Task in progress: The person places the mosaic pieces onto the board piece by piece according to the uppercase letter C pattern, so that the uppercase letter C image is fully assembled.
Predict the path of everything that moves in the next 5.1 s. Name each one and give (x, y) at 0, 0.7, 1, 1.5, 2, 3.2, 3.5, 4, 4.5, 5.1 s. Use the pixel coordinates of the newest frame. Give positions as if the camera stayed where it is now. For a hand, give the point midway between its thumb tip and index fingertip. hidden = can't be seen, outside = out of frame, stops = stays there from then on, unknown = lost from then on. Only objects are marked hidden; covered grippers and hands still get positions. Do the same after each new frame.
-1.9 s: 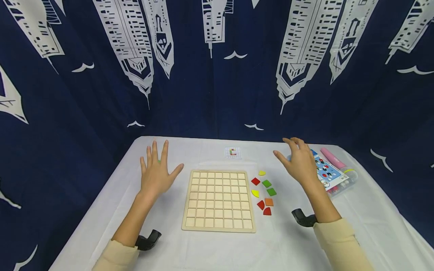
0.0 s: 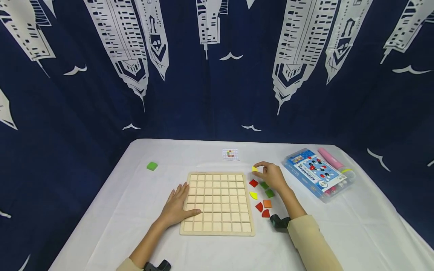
yellow quarter-circle tile: (254, 169) (224, 183) stops
red square tile: (254, 183) (254, 183) (254, 183) (252, 181) (251, 179) (217, 184) stops
right hand: (258, 171) (227, 183) (228, 184) (254, 179) (255, 181) (222, 183) (238, 180) (258, 195) (256, 192) (257, 189)

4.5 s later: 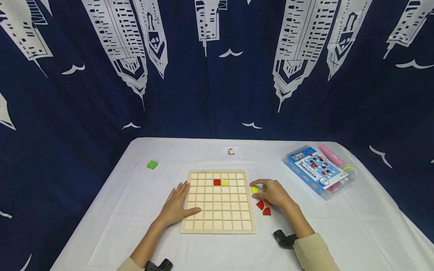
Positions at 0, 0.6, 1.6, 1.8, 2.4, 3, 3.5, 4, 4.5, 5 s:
yellow quarter-circle tile: (255, 190) (253, 188) (210, 183) stops
green square tile: (265, 183) (265, 183) (265, 183) (265, 183) (265, 183) (265, 182) (257, 177) (213, 185) (209, 189) (209, 190)
right hand: (257, 191) (258, 187) (215, 183) (215, 182) (224, 177) (270, 181) (261, 178) (218, 185) (213, 189) (224, 186)

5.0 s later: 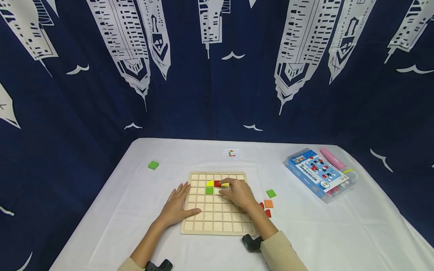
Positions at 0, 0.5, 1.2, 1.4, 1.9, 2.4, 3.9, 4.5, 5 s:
green square tile: (271, 193) (271, 193) (272, 191) (259, 187) (211, 195) (209, 198) stops
right hand: (225, 187) (268, 188) (277, 191) (264, 189) (218, 196) (216, 198) (262, 203) (262, 202) (261, 199)

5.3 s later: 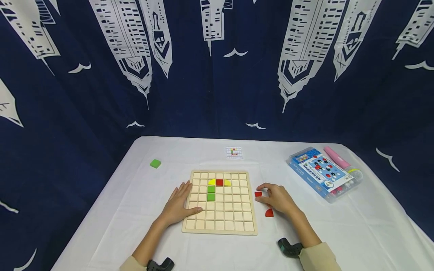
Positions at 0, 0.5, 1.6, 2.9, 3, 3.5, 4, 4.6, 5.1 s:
red quarter-circle tile: (258, 194) (258, 193) (255, 191) (211, 205) stops
orange square tile: (271, 203) (271, 203) (271, 203) (271, 203) (271, 203) (271, 203) (272, 203) (234, 202) (221, 205)
right hand: (261, 195) (266, 194) (260, 193) (218, 206) (220, 206) (261, 200) (278, 204) (242, 203) (226, 206)

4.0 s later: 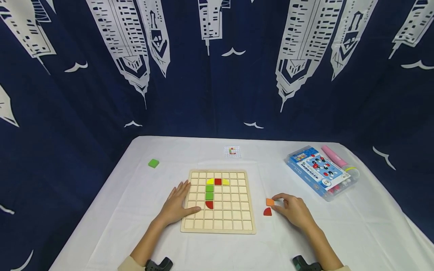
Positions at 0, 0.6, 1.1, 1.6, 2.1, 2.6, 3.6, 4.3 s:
orange square tile: (270, 202) (233, 201) (219, 204) stops
red quarter-circle tile: (267, 212) (267, 212) (267, 212) (267, 212) (268, 212) (266, 199) (264, 203) (260, 201)
right hand: (277, 203) (240, 202) (225, 205) (237, 204) (272, 212) (272, 200) (268, 204) (264, 202)

